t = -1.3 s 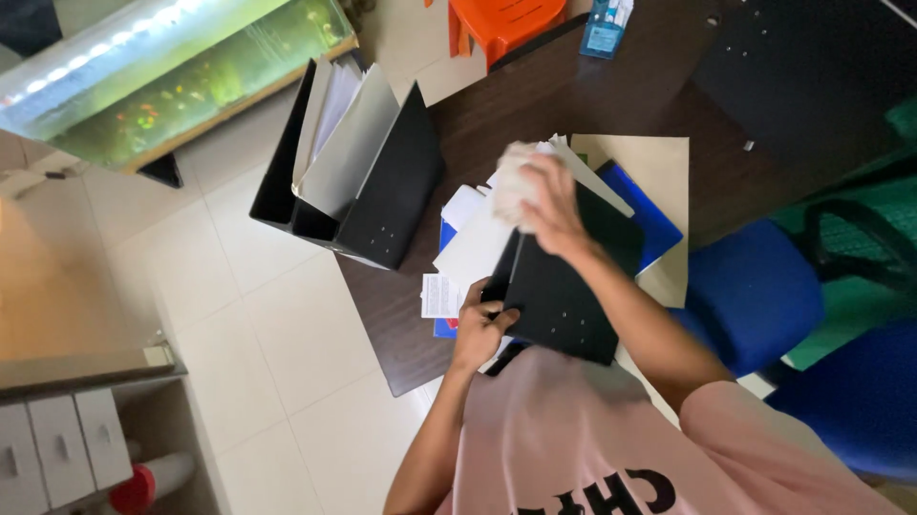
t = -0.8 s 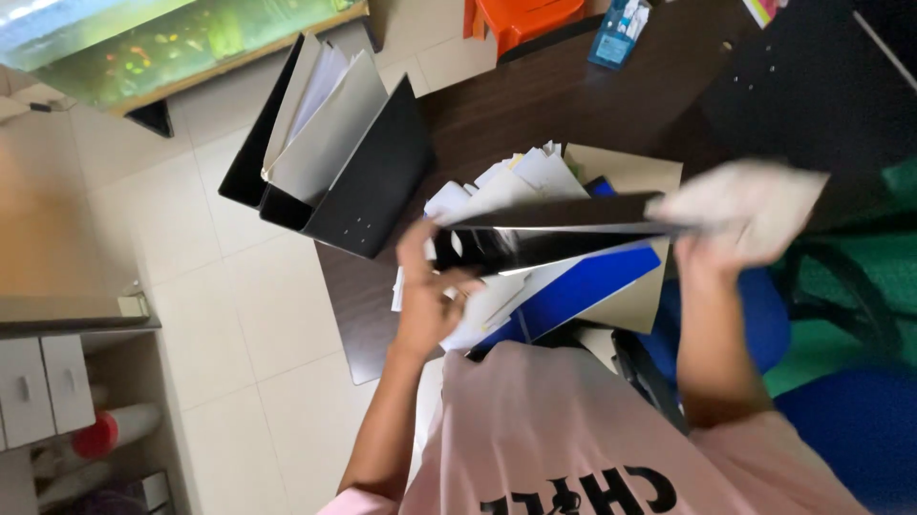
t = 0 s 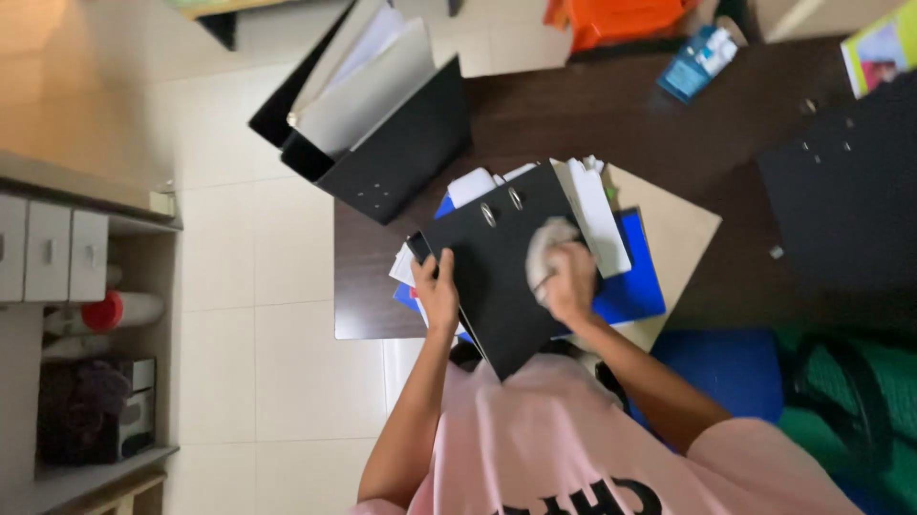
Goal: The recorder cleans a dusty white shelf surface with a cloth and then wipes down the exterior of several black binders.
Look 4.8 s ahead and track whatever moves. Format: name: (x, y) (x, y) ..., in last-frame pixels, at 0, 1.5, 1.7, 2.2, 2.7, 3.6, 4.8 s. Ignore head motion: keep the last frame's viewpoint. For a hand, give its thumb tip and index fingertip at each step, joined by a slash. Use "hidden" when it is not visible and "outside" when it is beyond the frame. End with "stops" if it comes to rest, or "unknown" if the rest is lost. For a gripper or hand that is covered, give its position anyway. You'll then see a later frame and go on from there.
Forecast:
black lever arch binder: (502, 269) (546, 242) (543, 216) (563, 206) (533, 300) outside outside
off-white cleaning cloth: (547, 255) (592, 218) (541, 270) (583, 240) hidden hidden hidden
left hand: (445, 250)/(445, 249) (498, 278)/(492, 267) (487, 267)/(478, 258) (514, 279)/(500, 271) (521, 343)/(515, 329) outside outside
right hand: (550, 266)/(549, 250) (589, 226)/(607, 210) (528, 286)/(542, 277) (567, 253)/(585, 238) (630, 210)/(652, 200) (213, 500)/(164, 464) outside

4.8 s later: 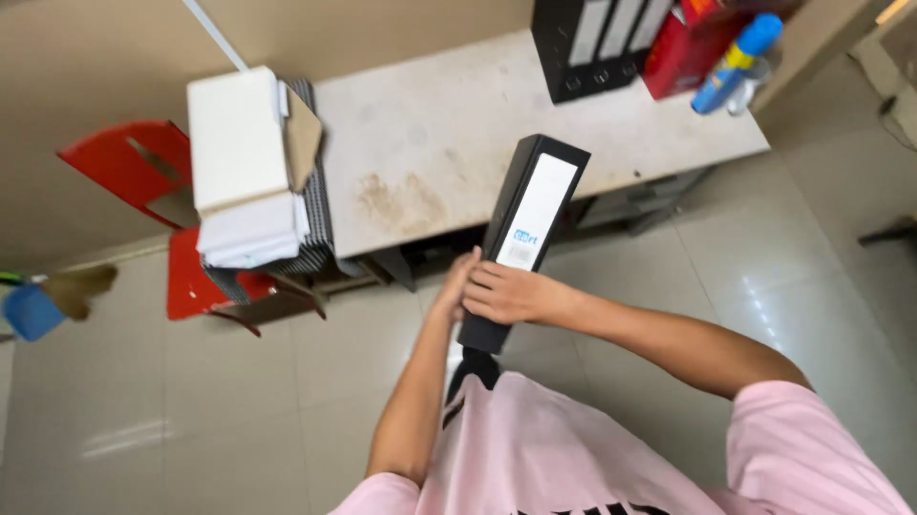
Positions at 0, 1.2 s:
black lever arch binder: (523, 236) (548, 75)
left hand: (476, 248)/(486, 257) (505, 107)/(501, 113)
right hand: (486, 303)/(473, 293) (540, 131)/(528, 126)

